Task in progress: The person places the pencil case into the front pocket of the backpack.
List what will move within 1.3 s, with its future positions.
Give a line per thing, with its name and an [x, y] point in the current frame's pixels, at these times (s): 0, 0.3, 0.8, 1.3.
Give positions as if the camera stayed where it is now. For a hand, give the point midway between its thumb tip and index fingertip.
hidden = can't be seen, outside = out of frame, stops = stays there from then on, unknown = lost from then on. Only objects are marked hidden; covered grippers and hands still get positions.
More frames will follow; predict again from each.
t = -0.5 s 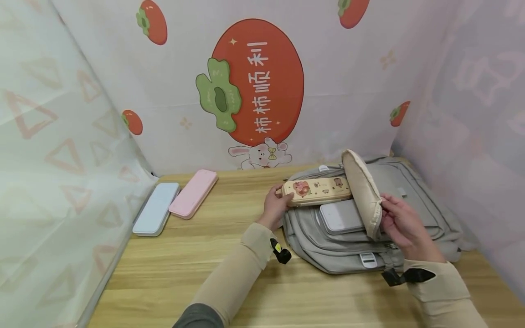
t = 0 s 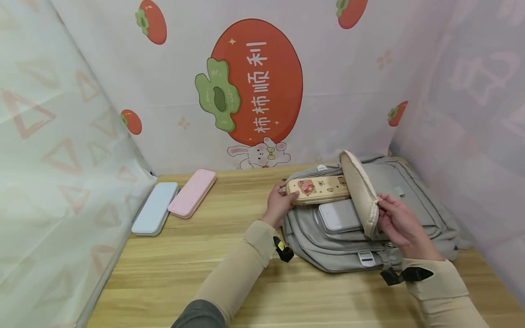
cream cartoon-print pencil case: [322, 189] [324, 188] [332, 188] [337, 188]
left hand: [294, 187] [296, 187] [302, 188] [308, 188]

